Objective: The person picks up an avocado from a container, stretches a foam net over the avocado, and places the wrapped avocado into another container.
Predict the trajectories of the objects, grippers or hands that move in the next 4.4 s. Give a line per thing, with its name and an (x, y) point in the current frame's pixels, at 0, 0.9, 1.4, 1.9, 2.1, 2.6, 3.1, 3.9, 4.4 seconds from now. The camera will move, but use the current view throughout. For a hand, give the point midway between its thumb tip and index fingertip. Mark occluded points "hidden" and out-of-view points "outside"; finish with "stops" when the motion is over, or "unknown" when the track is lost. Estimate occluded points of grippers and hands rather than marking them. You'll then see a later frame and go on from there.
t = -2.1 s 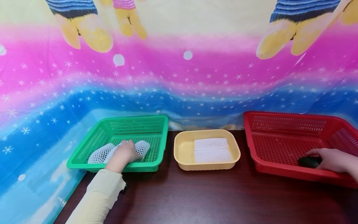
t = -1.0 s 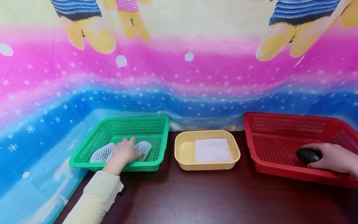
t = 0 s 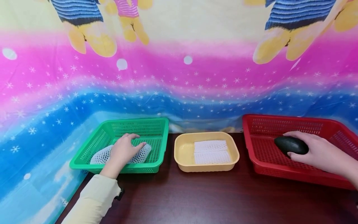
dark green avocado: (291, 146) (257, 162) (239, 179) (223, 189) (219, 191) (215, 193) stops
left hand: (144, 141) (156, 141) (170, 140) (189, 146) (195, 146) (202, 146) (204, 156) (203, 161) (203, 162)
right hand: (288, 146) (253, 162) (236, 180) (219, 189) (215, 191) (212, 194) stops

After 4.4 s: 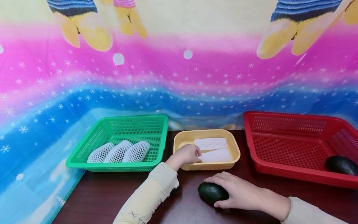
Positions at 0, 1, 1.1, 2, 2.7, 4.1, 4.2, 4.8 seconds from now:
white foam net sleeve: (214, 156) (211, 151) (211, 151) (207, 142) (198, 155) (194, 171) (195, 171) (197, 176)
left hand: (203, 161) (203, 150) (203, 150) (196, 144) (186, 160) (189, 164) (188, 163) (197, 176)
right hand: (210, 194) (211, 192) (211, 191) (231, 156) (221, 160) (215, 179) (215, 179) (213, 177)

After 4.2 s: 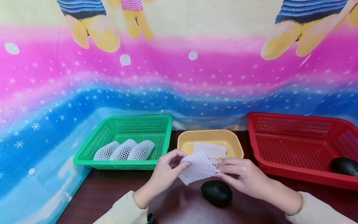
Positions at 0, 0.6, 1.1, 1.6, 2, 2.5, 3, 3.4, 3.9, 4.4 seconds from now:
white foam net sleeve: (199, 168) (201, 173) (198, 177) (195, 172) (197, 175) (197, 177) (197, 176) (191, 170) (180, 174) (181, 177)
left hand: (192, 162) (201, 175) (198, 172) (185, 163) (186, 164) (197, 169) (202, 179) (195, 173) (182, 176) (181, 179)
right hand: (219, 178) (216, 176) (217, 177) (223, 181) (225, 182) (217, 177) (212, 177) (211, 171) (219, 179) (218, 194)

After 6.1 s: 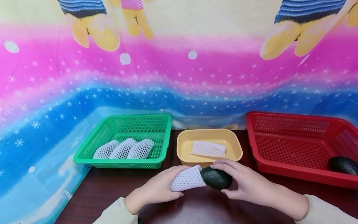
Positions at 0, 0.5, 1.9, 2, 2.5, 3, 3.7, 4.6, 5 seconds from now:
dark green avocado: (216, 178) (211, 177) (206, 176) (205, 176) (205, 175) (203, 169) (205, 170) (203, 172) (203, 173)
white foam net sleeve: (187, 179) (195, 176) (201, 177) (202, 177) (203, 176) (202, 170) (206, 171) stops
left hand: (189, 182) (199, 176) (209, 177) (210, 177) (206, 176) (203, 168) (207, 171) stops
right hand: (218, 180) (213, 178) (215, 179) (214, 179) (214, 177) (218, 171) stops

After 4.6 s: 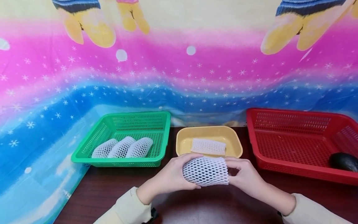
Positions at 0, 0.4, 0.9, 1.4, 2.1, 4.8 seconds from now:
dark green avocado: (202, 171) (201, 172) (199, 171) (186, 161) (152, 134) (155, 145)
white foam net sleeve: (206, 171) (205, 172) (203, 171) (188, 161) (154, 132) (156, 143)
left hand: (204, 172) (205, 173) (203, 171) (190, 159) (155, 135) (158, 143)
right hand: (218, 173) (220, 172) (226, 169) (237, 162) (280, 145) unknown

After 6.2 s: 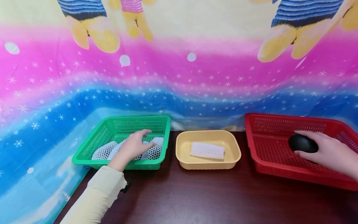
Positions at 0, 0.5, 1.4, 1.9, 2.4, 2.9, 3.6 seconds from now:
dark green avocado: (303, 144) (285, 150) (244, 173) (229, 186) (225, 193) (220, 195) (218, 194)
left hand: (155, 138) (161, 134) (188, 134) (201, 140) (205, 145) (205, 148) (205, 152)
right hand: (301, 144) (279, 149) (237, 173) (224, 186) (220, 194) (216, 195) (213, 195)

